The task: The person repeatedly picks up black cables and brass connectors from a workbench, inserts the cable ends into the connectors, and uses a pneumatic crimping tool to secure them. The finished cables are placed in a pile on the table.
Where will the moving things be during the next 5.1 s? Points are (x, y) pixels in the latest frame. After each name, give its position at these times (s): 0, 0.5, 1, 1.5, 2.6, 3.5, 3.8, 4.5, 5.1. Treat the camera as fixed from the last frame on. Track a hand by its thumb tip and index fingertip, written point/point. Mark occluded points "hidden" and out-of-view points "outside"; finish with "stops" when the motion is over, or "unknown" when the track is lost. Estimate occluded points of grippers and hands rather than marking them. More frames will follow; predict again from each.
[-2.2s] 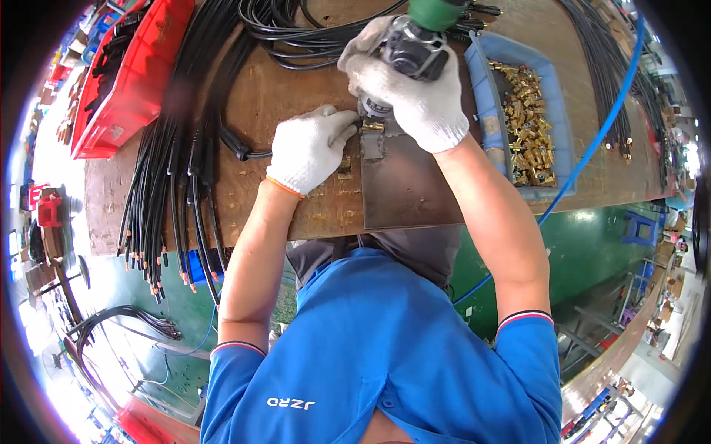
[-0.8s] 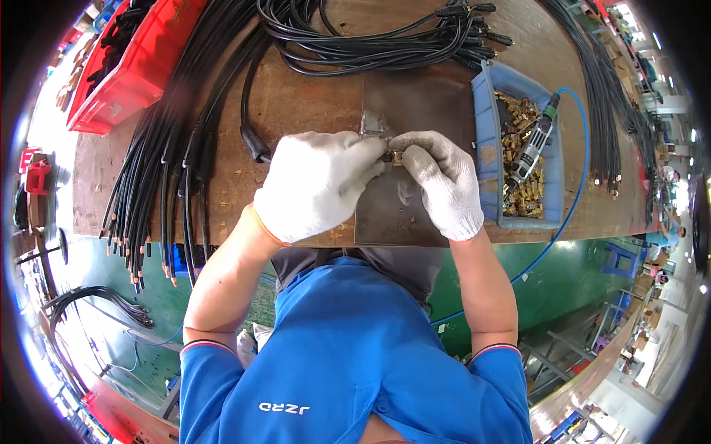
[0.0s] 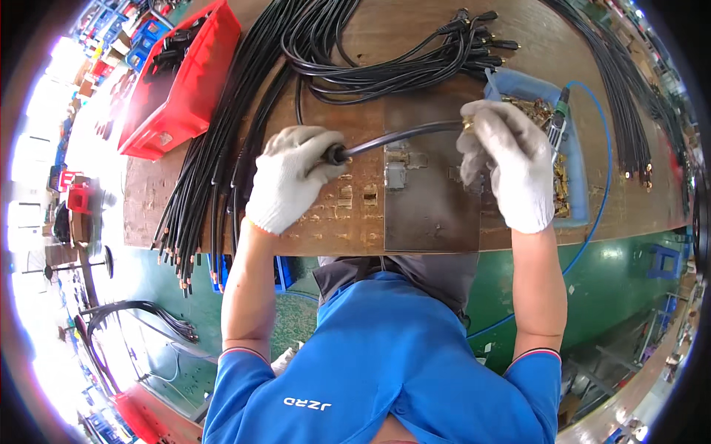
black cable with brass connector: (334, 154) (370, 182) (382, 190) (392, 195) (409, 133) (392, 86) (389, 74) (359, 76) (372, 82)
left hand: (336, 168)/(339, 138) (370, 209)/(370, 161) (390, 212)/(390, 173) (392, 215)/(399, 176) (393, 171)/(379, 159) (408, 91)/(421, 97) (406, 79)/(420, 82) (380, 74)/(389, 73) (394, 84)/(406, 78)
right hand: (480, 116)/(465, 113) (430, 211)/(438, 179) (434, 214)/(441, 193) (422, 207)/(427, 191) (437, 119)/(425, 126) (408, 75)/(394, 71) (410, 65)/(392, 67) (385, 70)/(365, 78) (398, 71)/(385, 79)

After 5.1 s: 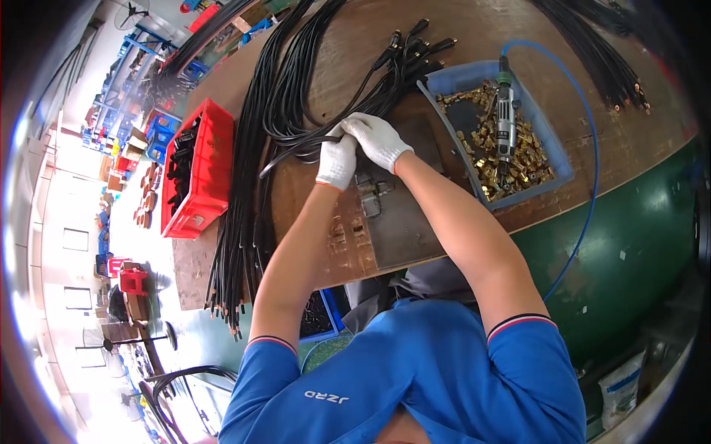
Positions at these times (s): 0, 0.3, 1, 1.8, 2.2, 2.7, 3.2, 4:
black cable with brass connector: (332, 138) (336, 158) (330, 195) hidden hidden hidden hidden hidden
black cable with rubber sleeve: hidden hidden hidden (262, 256) (260, 264) (291, 210) (283, 209) (282, 218)
left hand: (352, 131)/(360, 121) (310, 119)/(322, 116) (285, 161)/(314, 136) (269, 268)/(263, 267) (272, 273)/(264, 274) (332, 238)/(319, 231) (352, 233)/(354, 218) (361, 226)/(363, 217)
right hand: (343, 122)/(341, 131) (379, 113)/(365, 124) (342, 219)/(350, 180) (354, 210)/(349, 205) (331, 263)/(329, 257) (348, 264)/(355, 263) (379, 237)/(393, 229) (472, 104)/(473, 99)

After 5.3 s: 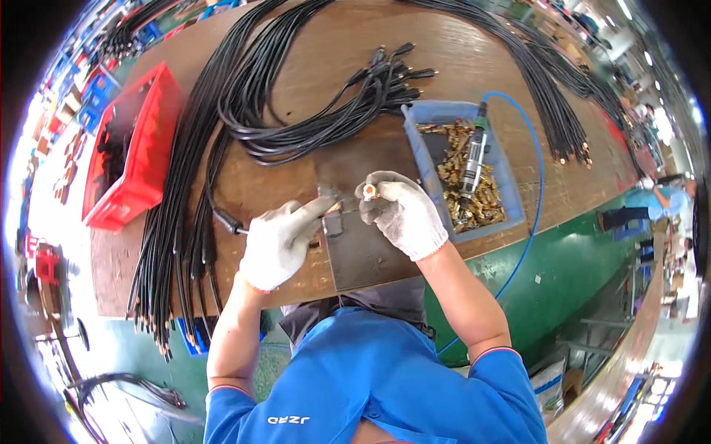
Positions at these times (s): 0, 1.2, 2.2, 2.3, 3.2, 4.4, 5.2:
pneumatic driver with green collar: (474, 158) (474, 158) (474, 158) (474, 158) (474, 158) (433, 141) (339, 155)
brass connector: (370, 191) (353, 205) (339, 206) stops
left hand: (312, 224)/(327, 201) (313, 228)/(335, 201) (322, 218)/(324, 205) stops
right hand: (385, 183)/(371, 179) (364, 199)/(350, 196) (347, 202)/(342, 202) (344, 203)/(341, 202) (348, 201)/(347, 191) (455, 106)/(437, 97) (319, 199)/(305, 173)

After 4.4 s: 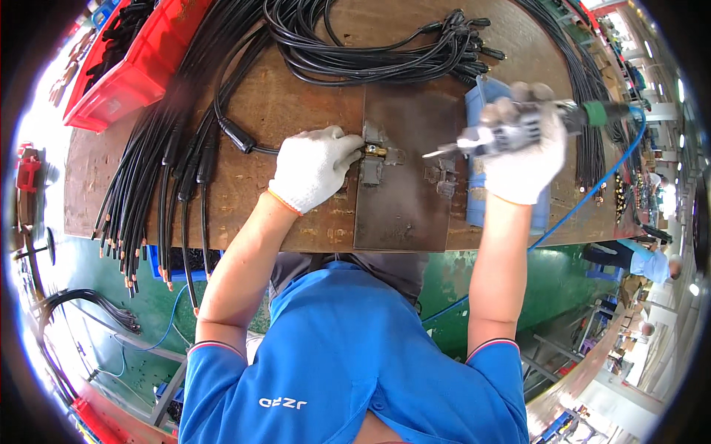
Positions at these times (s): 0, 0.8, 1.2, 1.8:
pneumatic driver with green collar: (522, 131) (438, 100) (433, 92) (429, 103)
right hand: (554, 109)/(539, 91) (387, 141)/(384, 105) (384, 106)/(388, 75) (371, 113)/(384, 94)

